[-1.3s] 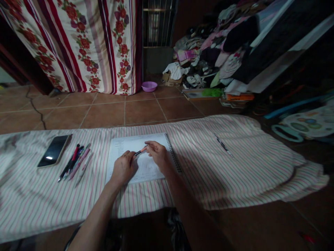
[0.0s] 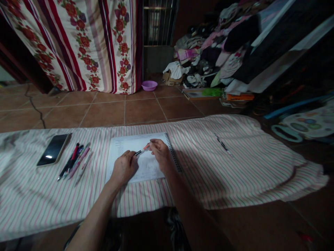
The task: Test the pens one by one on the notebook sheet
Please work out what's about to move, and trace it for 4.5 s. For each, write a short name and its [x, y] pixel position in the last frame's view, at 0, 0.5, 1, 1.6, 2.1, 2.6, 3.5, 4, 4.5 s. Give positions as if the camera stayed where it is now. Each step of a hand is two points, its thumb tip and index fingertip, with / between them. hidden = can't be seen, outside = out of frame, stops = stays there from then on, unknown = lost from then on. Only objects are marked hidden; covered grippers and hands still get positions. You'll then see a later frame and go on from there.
orange-pink pen tip piece: [147, 147] [147, 147] [149, 147] [158, 147] [168, 147] [169, 149] [169, 147] stops
left hand: [135, 156]/[137, 156] [135, 156]/[137, 157] [136, 156]/[137, 157] [139, 158]/[140, 158] stops
right hand: [150, 143]/[150, 141] [151, 143]/[151, 141] [152, 143]/[152, 141] [160, 143]/[158, 140] [170, 143]/[167, 141] [170, 145]/[170, 144] [166, 148]/[165, 144] [162, 146]/[160, 144] [146, 152]/[146, 150]

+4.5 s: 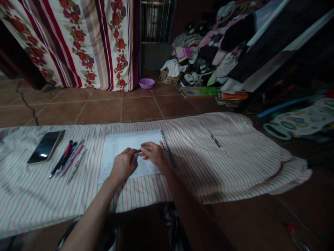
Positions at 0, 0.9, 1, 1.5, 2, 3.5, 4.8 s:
black pen barrel: [138, 151] [132, 149] [131, 149] [126, 147] [126, 144] [118, 148] [116, 148]
left hand: [136, 154]/[137, 156] [130, 152]/[130, 146] [129, 153]/[129, 147] [119, 150]/[117, 144] [127, 154]/[125, 151] [121, 149]/[120, 147] [119, 149]/[118, 148]
right hand: [141, 149]/[141, 147] [137, 145]/[138, 145] [136, 145]/[138, 145] [136, 142]/[138, 143] [137, 140]/[138, 141] [133, 142]/[135, 143] [141, 138]/[142, 139]

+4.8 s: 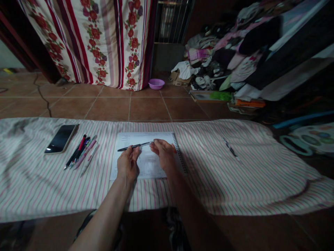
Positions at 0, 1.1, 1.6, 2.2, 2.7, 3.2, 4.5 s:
thin ink refill: [146, 144] [150, 142] [149, 142] [147, 147] [147, 152] [148, 151] hidden
right hand: [154, 139]/[155, 141] [161, 138]/[163, 139] [159, 139]/[161, 140] [158, 142]/[159, 141] [153, 145]/[152, 144] [150, 152]/[148, 153] [142, 149]/[142, 142]

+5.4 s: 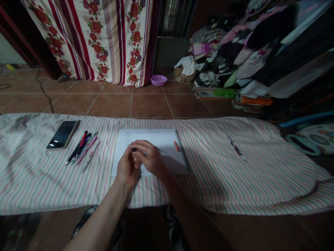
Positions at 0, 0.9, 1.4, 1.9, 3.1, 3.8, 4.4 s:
black pen barrel: [134, 149] [136, 149] [136, 150] [137, 153] [126, 143] [124, 142] [127, 148]
left hand: [133, 148]/[134, 149] [139, 153]/[135, 147] [138, 153]/[136, 148] [138, 153]/[138, 150] [133, 148]/[131, 147] [129, 147]/[127, 146] [130, 150]/[130, 147]
right hand: [135, 151]/[128, 148] [138, 150]/[131, 144] [138, 151]/[132, 145] [141, 153]/[131, 147] [152, 143]/[147, 139] stops

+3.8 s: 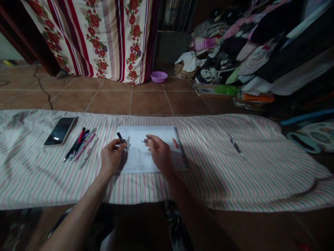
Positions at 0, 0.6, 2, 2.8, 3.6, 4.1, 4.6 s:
black pen barrel: [122, 139] [124, 145] [146, 139] [138, 139] [131, 142] [127, 142] [126, 142]
thin ink refill: [144, 142] [144, 142] hidden hidden [151, 144] [151, 145] [151, 141]
left hand: [127, 144]/[125, 143] [127, 147]/[128, 144] [135, 147]/[135, 145] [133, 142]/[133, 140] [131, 142]/[131, 142] [126, 142]/[126, 142] [125, 142]/[125, 141]
right hand: [150, 140]/[145, 137] [149, 140]/[144, 137] [146, 138]/[145, 137] [145, 139]/[145, 134] [156, 145]/[154, 143] [157, 148]/[156, 146] [157, 145]/[156, 146]

